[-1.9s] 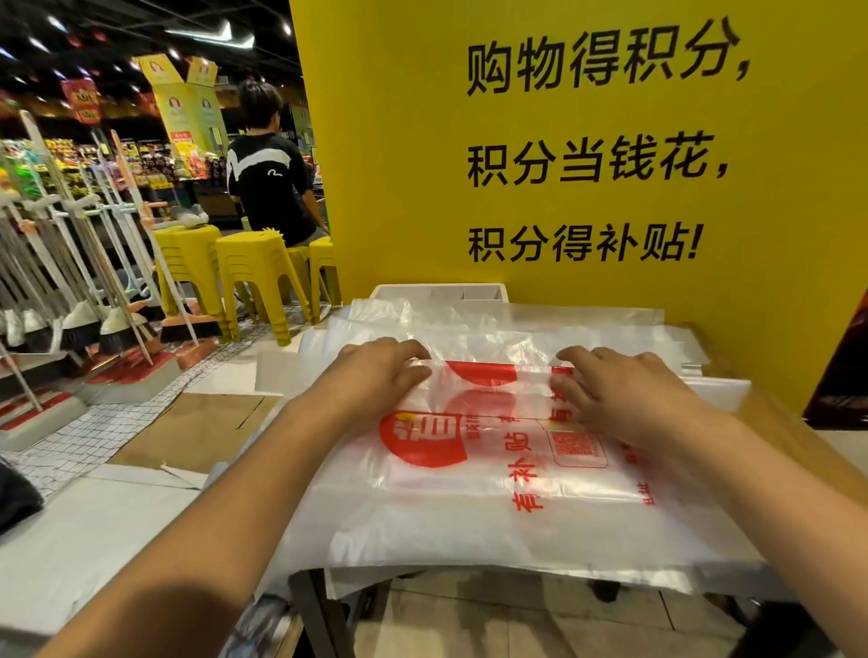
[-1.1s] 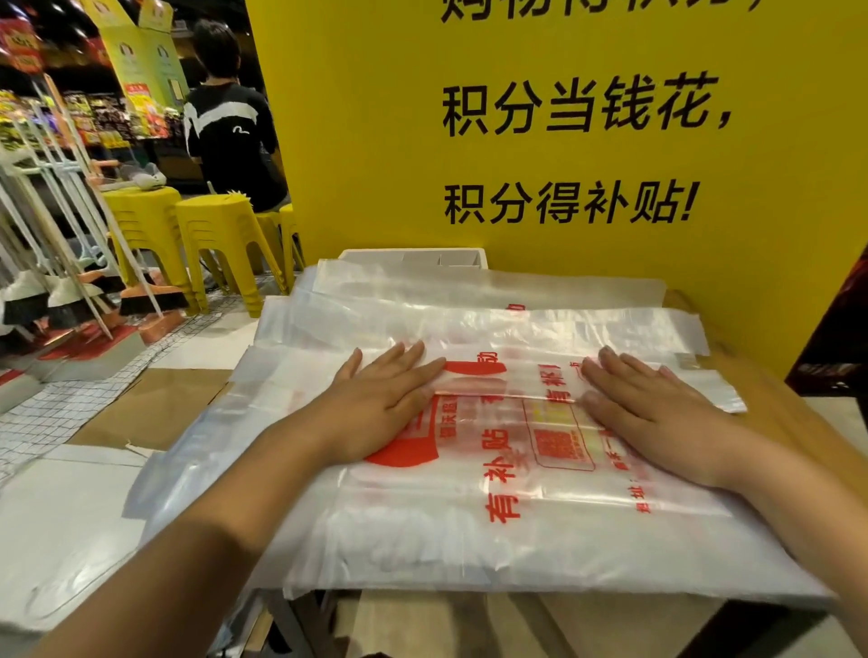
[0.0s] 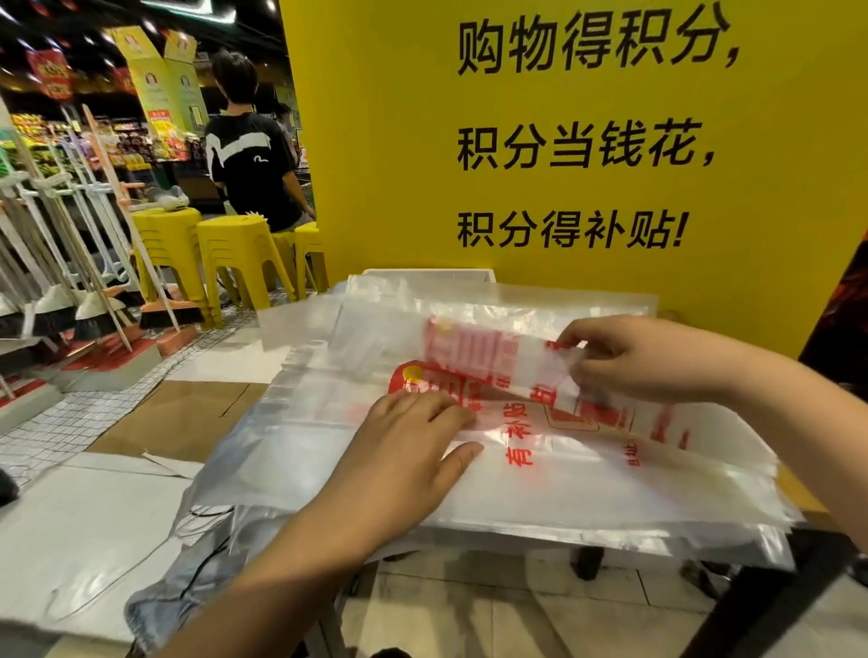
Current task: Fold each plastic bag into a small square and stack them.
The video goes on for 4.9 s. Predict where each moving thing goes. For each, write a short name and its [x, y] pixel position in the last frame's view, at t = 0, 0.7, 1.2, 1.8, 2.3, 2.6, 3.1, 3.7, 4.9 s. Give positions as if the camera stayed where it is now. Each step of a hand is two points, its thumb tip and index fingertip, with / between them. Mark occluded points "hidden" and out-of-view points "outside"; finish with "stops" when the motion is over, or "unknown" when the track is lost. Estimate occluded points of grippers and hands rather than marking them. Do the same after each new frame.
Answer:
translucent plastic bag with red print: [509, 362] [479, 338] [479, 414] [520, 446] [524, 470] [530, 482] [519, 446] [521, 448] [519, 430]
left hand: [474, 441]/[476, 406] [436, 363]/[427, 359] [474, 438]/[474, 394] [469, 511]/[492, 459] [506, 580]/[530, 543] [524, 551]/[538, 550] [521, 517]/[490, 473] [526, 529]/[533, 507] [498, 517]/[515, 480]
right hand: [578, 366]/[554, 355] [508, 447]/[511, 433] [540, 486]/[518, 414] [560, 554]/[547, 550] [559, 570]/[557, 550] [576, 592]/[579, 511] [561, 538]/[579, 530] [555, 546]/[558, 500] [559, 519]/[526, 491]

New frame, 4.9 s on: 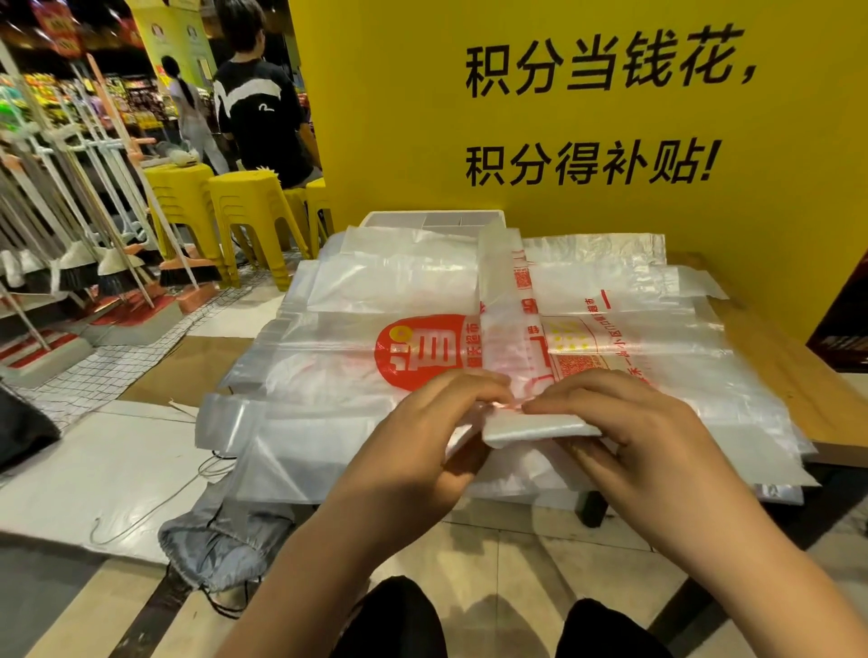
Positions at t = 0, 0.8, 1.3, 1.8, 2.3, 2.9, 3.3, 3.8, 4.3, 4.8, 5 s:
translucent plastic bag with red print: [515, 353] [513, 328] [507, 326] [503, 321] [511, 333] [518, 315] [519, 333] [519, 332] [512, 324] [507, 335] [514, 342]
left hand: [491, 439]/[510, 402] [489, 377]/[477, 400] [491, 375]/[492, 332] [494, 380]/[504, 358] [509, 410]/[502, 361] [483, 376]/[475, 352] [463, 365]/[477, 325] [491, 373]/[483, 386] [488, 356]/[504, 335] [511, 368]/[504, 334] [513, 379]/[503, 335]
right hand: [554, 440]/[520, 411] [532, 374]/[546, 387] [528, 358]/[533, 318] [522, 369]/[509, 331] [541, 419]/[517, 345] [542, 372]/[518, 349] [548, 394]/[526, 369] [522, 373]/[530, 379] [522, 346]/[531, 320] [517, 357]/[506, 323] [533, 383]/[519, 331]

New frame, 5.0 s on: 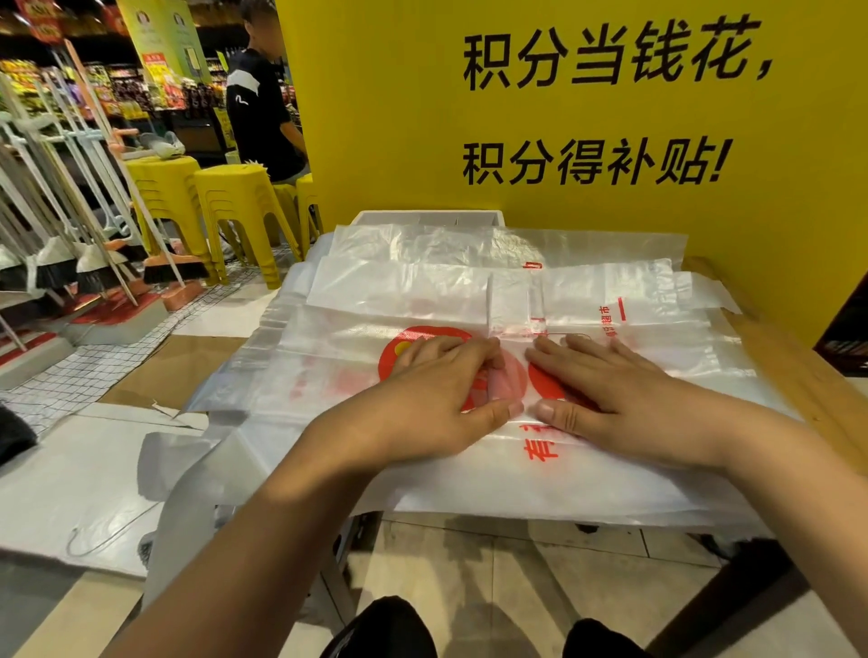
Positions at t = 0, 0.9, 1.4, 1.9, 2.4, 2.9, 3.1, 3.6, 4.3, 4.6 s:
translucent plastic bag with red print: [517, 360] [550, 367] [538, 340] [525, 362] [523, 371] [524, 362] [527, 378] [537, 361] [502, 268] [582, 185]
left hand: [517, 401]/[504, 351] [458, 380]/[478, 364] [506, 368]/[501, 349] [501, 370]/[505, 353] [517, 390]/[510, 357] [516, 384]/[513, 346] [501, 372]/[502, 328] [506, 362]/[510, 334] [510, 297]/[496, 301] [519, 377]/[503, 348]
right hand: [539, 408]/[521, 346] [573, 397]/[547, 380] [537, 353]/[549, 351] [530, 363]/[541, 302] [540, 391]/[521, 335] [516, 363]/[533, 336] [522, 338]/[545, 339] [527, 348]/[531, 320] [551, 278]/[553, 302] [623, 186]/[615, 203]

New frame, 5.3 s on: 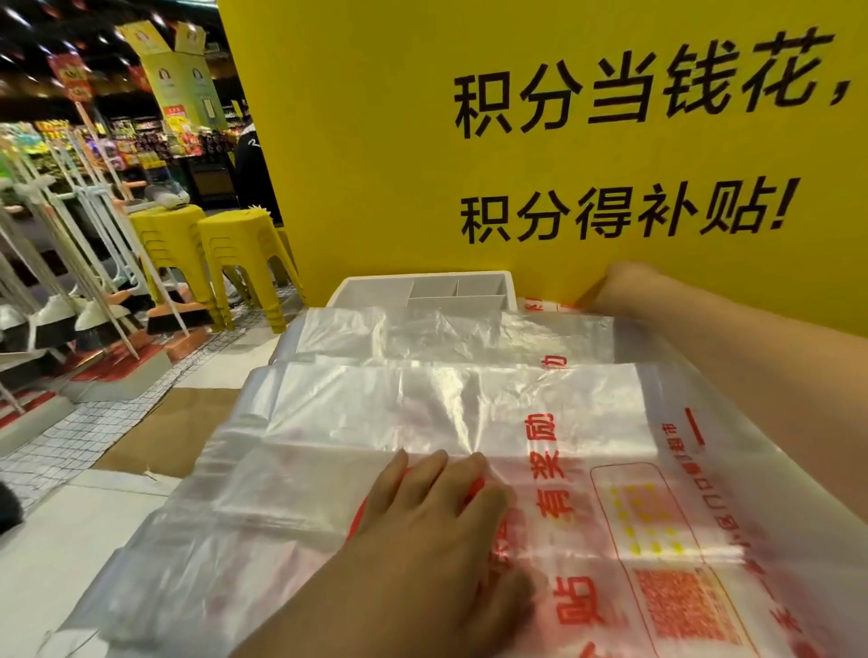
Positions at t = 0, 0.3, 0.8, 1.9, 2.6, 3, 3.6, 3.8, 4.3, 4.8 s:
translucent plastic bag with red print: [529, 522] [529, 522] [529, 522] [512, 489] [517, 471] [531, 475] [547, 481] [546, 483] [565, 498] [545, 478]
left hand: [548, 567]/[529, 463] [551, 564]/[538, 477] [568, 639]/[511, 568] [340, 580]/[345, 576] [382, 563]/[387, 464] [290, 531]/[309, 449] outside/[483, 562] outside/[453, 551] outside/[419, 524] [395, 550]/[395, 526]
right hand: [578, 316]/[605, 306] [616, 222]/[628, 250] outside outside/[687, 648] [659, 605]/[633, 560] [688, 623]/[655, 556] [635, 653]/[589, 576] outside/[664, 562] outside/[728, 585] [736, 601]/[769, 605]

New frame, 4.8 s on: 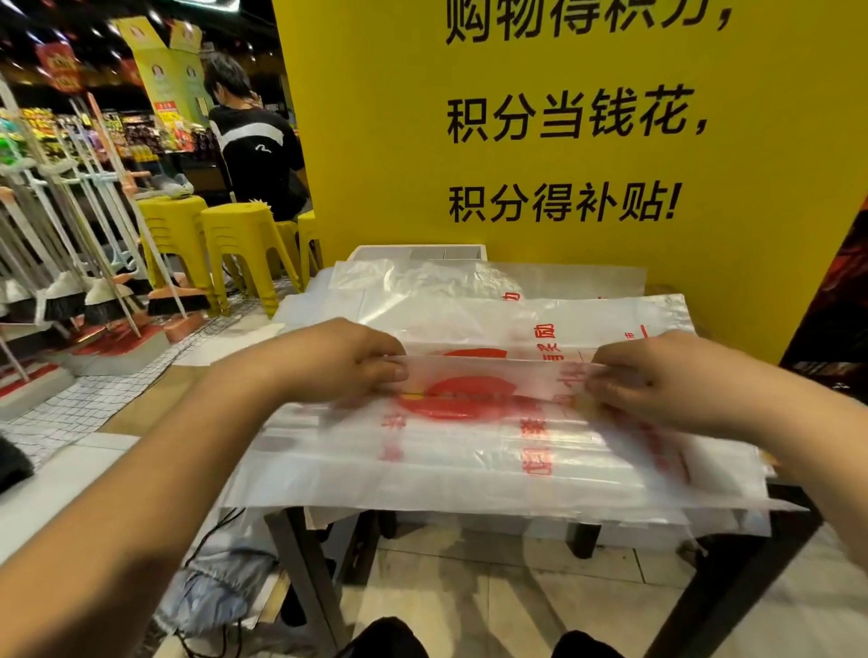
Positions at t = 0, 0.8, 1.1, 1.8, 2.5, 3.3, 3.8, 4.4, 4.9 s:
translucent plastic bag with red print: [499, 366] [503, 366] [496, 373] [507, 374] [510, 373] [506, 386] [500, 348] [500, 361] [514, 366]
left hand: [406, 368]/[403, 369] [462, 379]/[476, 349] [461, 394]/[466, 359] [444, 389]/[436, 353] [470, 443]/[466, 404] [455, 422]/[467, 363] [447, 335]/[446, 311] [465, 383]/[471, 350] [464, 386]/[465, 350]
right hand: [585, 381]/[605, 389] [563, 335]/[570, 330] [531, 378]/[523, 343] [573, 396]/[576, 346] [549, 377]/[532, 360] [541, 388]/[533, 386] [543, 352]/[543, 308] [516, 378]/[511, 346] [599, 367]/[614, 332]

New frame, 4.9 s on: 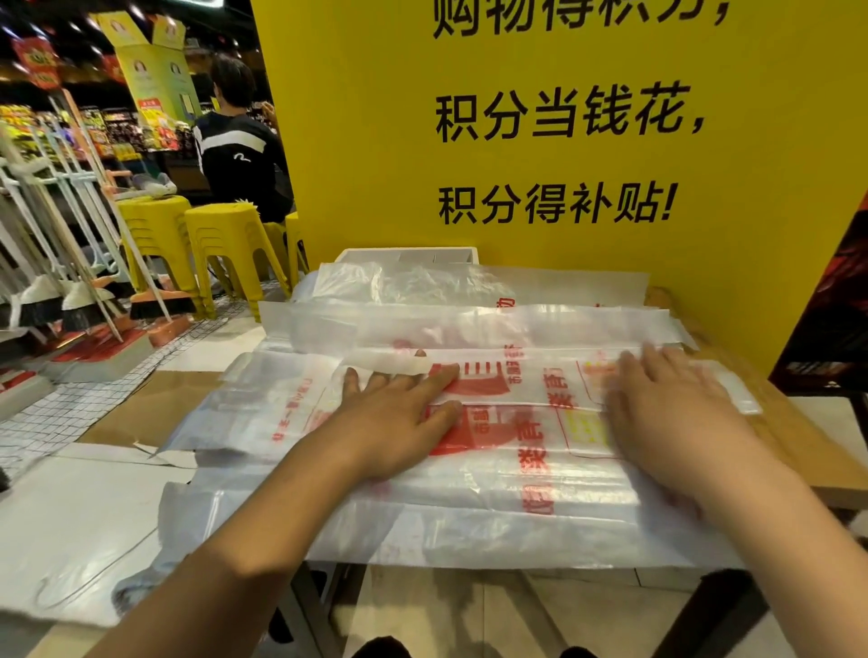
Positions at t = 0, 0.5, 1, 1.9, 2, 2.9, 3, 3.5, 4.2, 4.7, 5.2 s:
translucent plastic bag with red print: [509, 377] [490, 374] [496, 379] [515, 331] [503, 321] [520, 430] [532, 450] [538, 453] [543, 438] [549, 435] [550, 433]
left hand: [456, 401]/[457, 361] [370, 379]/[368, 351] [383, 395]/[369, 353] [374, 468]/[412, 426] [369, 481]/[415, 440] [599, 598]/[582, 503] [533, 591]/[553, 519] [506, 584]/[544, 557] [525, 529]/[498, 504] [531, 515]/[543, 487] [545, 517]/[551, 485]
right hand: [598, 379]/[613, 340] [546, 405]/[533, 368] [550, 403]/[545, 378] [612, 280]/[599, 247] [590, 263]/[582, 224] [560, 566]/[552, 485] [574, 567]/[557, 504] [583, 566]/[561, 525] [554, 560]/[605, 489] [584, 544]/[645, 469] [574, 551]/[590, 498]

